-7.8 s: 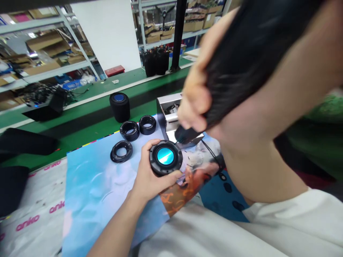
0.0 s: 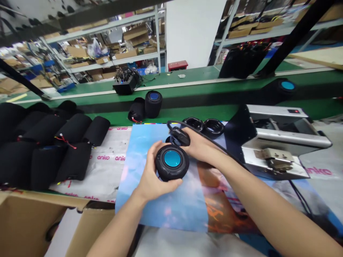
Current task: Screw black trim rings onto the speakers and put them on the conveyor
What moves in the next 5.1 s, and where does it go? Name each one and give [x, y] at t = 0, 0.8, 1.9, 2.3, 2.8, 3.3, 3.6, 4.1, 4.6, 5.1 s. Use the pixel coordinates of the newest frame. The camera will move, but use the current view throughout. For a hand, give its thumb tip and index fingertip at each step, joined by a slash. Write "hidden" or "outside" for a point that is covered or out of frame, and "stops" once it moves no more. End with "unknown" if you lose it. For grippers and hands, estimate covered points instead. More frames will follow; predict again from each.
black electric screwdriver: [180, 137] [189, 153] [218, 152] [203, 157] [197, 159] [194, 149] [194, 149] [203, 164] [243, 149] [224, 153]
black speaker with blue cone: [172, 162] [159, 176] [173, 164] [174, 164] [172, 163] [174, 165] [174, 167] [174, 164] [177, 167] [175, 165]
black trim ring: [177, 143] [177, 143] [186, 157] [180, 164] [177, 162] [180, 164] [179, 166] [178, 162] [204, 147] [191, 156]
left hand: [183, 182]/[161, 141] [181, 201]/[145, 156] [186, 199]/[172, 139] [186, 199]/[174, 139] [188, 196]/[171, 143] [185, 202]/[169, 139] [181, 208]/[169, 139] [192, 196]/[162, 139] [199, 200]/[166, 142] [189, 201]/[172, 144]
right hand: [177, 146]/[177, 135] [173, 158]/[179, 144] [188, 173]/[194, 151] [183, 174]/[189, 162] [180, 175]/[177, 154] [183, 175]/[175, 152] [184, 176]/[179, 155] [180, 177]/[181, 157] [199, 165]/[217, 140] unknown

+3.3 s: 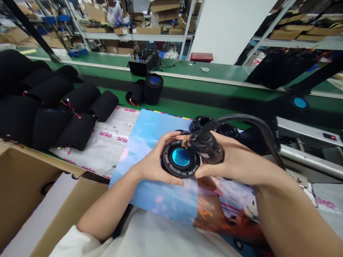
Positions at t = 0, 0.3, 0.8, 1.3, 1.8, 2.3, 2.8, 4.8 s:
black electric screwdriver: [207, 148] [207, 148] [212, 166] [281, 163] [249, 161] [228, 159] [218, 160] [268, 152]
black trim ring: [181, 158] [181, 161] [181, 157] [214, 149] [196, 154] [182, 158] [181, 158] [180, 161]
left hand: [183, 196]/[181, 131] [177, 201]/[181, 131] [192, 193]/[174, 130] [198, 199]/[177, 134] [188, 197]/[183, 138] [176, 196]/[180, 139] [173, 195]/[180, 138] [196, 188]/[180, 142]
right hand: [189, 172]/[184, 146] [190, 172]/[187, 150] [184, 172]/[188, 153] [215, 167]/[244, 145] unknown

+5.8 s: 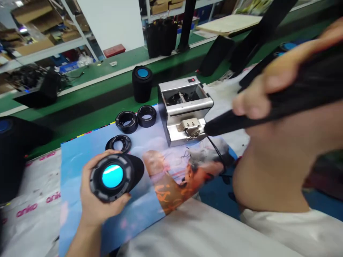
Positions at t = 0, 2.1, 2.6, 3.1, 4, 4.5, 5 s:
black speaker with blue cone: [118, 176] hidden hidden [157, 162] [159, 163] [162, 164] [158, 162]
black trim ring: [112, 176] hidden hidden [156, 161] [158, 161] [162, 163] [157, 162]

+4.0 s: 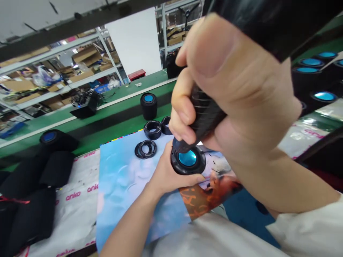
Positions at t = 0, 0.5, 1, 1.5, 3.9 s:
black electric screwdriver: hidden hidden [283, 73] [248, 92] [291, 67]
left hand: [210, 181]/[185, 141] [213, 193]/[185, 142] [206, 180]/[183, 141] [205, 178]/[182, 141] [207, 181]/[181, 142]

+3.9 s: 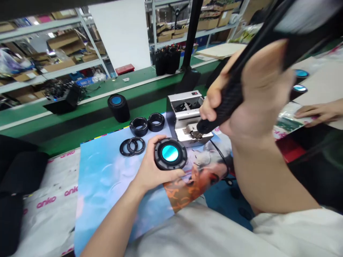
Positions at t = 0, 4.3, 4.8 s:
black electric screwdriver: [255, 64] hidden [129, 149]
black speaker with blue cone: hidden [81, 180] [105, 185]
left hand: [188, 175]/[165, 138] [94, 187]/[42, 162] [122, 204]/[91, 165]

